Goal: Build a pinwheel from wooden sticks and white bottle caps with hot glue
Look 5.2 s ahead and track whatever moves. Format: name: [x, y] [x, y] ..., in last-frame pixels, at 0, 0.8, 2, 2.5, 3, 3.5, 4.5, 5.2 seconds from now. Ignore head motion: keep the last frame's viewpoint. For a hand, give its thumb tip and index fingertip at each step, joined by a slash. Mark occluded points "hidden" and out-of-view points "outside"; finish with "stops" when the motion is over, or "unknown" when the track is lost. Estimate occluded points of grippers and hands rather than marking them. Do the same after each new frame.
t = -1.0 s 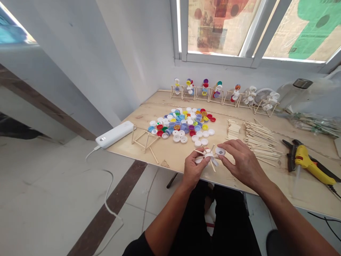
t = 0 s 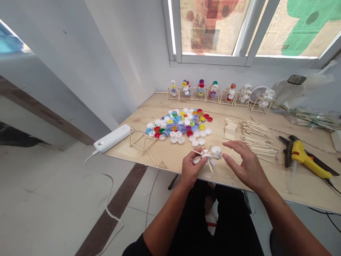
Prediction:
stick and bottle cap pinwheel: [206, 155] [220, 166] [229, 169] [225, 168] [220, 164] [213, 157] [203, 153] [204, 154]
white bottle cap: [216, 151] [235, 166] hidden hidden hidden hidden hidden hidden
white bottle cap: [201, 142] [201, 142] [201, 142] [201, 142] [201, 142] [201, 142] hidden [213, 150]
left hand: [207, 157]/[205, 150] [223, 170]/[222, 160] [230, 178]/[226, 164] [228, 173]/[224, 162] [224, 169]/[220, 157] [216, 160]/[212, 151] [204, 156]/[203, 151] [204, 156]/[202, 149]
right hand: [224, 155]/[222, 146] [227, 169]/[224, 162] [237, 172]/[233, 165] [231, 171]/[229, 166] [227, 168]/[225, 163] [239, 163]/[236, 155] [201, 141]/[197, 135] [210, 154]/[205, 148]

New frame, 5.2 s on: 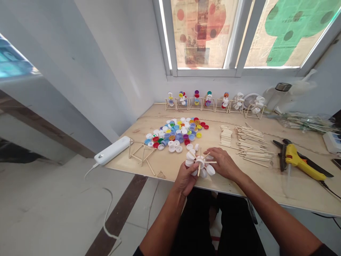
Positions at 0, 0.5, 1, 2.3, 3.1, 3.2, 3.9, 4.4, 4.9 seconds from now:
yellow hot glue gun: [297, 159] [297, 159] [297, 159] [297, 159] [297, 159] [297, 159] [296, 159] [294, 157] [323, 148]
white bottle cap: [210, 157] hidden hidden [220, 171] stops
right hand: [208, 161]/[203, 155] [199, 151]/[196, 144] [209, 150]/[205, 144] [287, 168]/[289, 161] [294, 174]/[295, 166] [291, 175]/[293, 168] [297, 171]/[302, 162] [294, 162]/[298, 158] [305, 156]/[305, 150]

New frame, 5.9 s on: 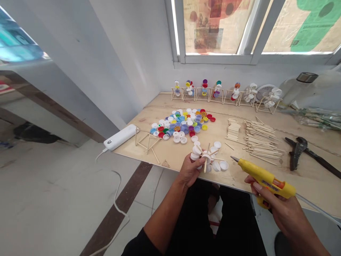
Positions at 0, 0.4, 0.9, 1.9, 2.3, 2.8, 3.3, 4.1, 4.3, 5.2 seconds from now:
yellow hot glue gun: [266, 181] [263, 181] [257, 174] [255, 173] [255, 173] [254, 172] [253, 172] stops
right hand: [254, 183]/[249, 179] [251, 183]/[246, 179] [242, 175]/[240, 169] [241, 174]/[239, 169] [241, 174]/[239, 169] [241, 173]/[239, 169] [240, 173]/[239, 169] stops

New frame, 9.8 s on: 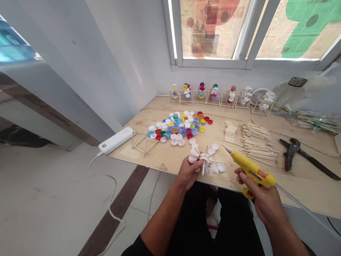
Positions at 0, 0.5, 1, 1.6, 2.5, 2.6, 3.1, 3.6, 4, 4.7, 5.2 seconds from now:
yellow hot glue gun: [253, 171] [252, 174] [253, 174] [253, 175] [253, 174] [253, 174] [252, 173] [252, 174] [251, 177] [244, 180] [243, 181]
right hand: [241, 173]/[239, 170] [240, 175]/[238, 172] [240, 176]/[239, 171] [240, 177]/[239, 173] [241, 176]/[240, 171] [241, 175]/[240, 171] [240, 175]/[239, 171] [240, 176]/[239, 172] [238, 177]/[237, 174] [233, 183]/[236, 183] [233, 183]/[234, 183]

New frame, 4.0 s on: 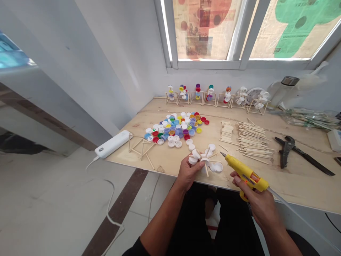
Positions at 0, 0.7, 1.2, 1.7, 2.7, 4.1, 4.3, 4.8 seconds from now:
yellow hot glue gun: [247, 176] [240, 179] [240, 180] [239, 180] [241, 181] [241, 182] stops
right hand: [234, 176]/[233, 173] [230, 182]/[233, 182] [230, 182]/[231, 182] [230, 183]/[229, 178] [231, 184]/[232, 182] [231, 184]/[234, 189] [231, 184]/[232, 187] [230, 185]/[232, 188]

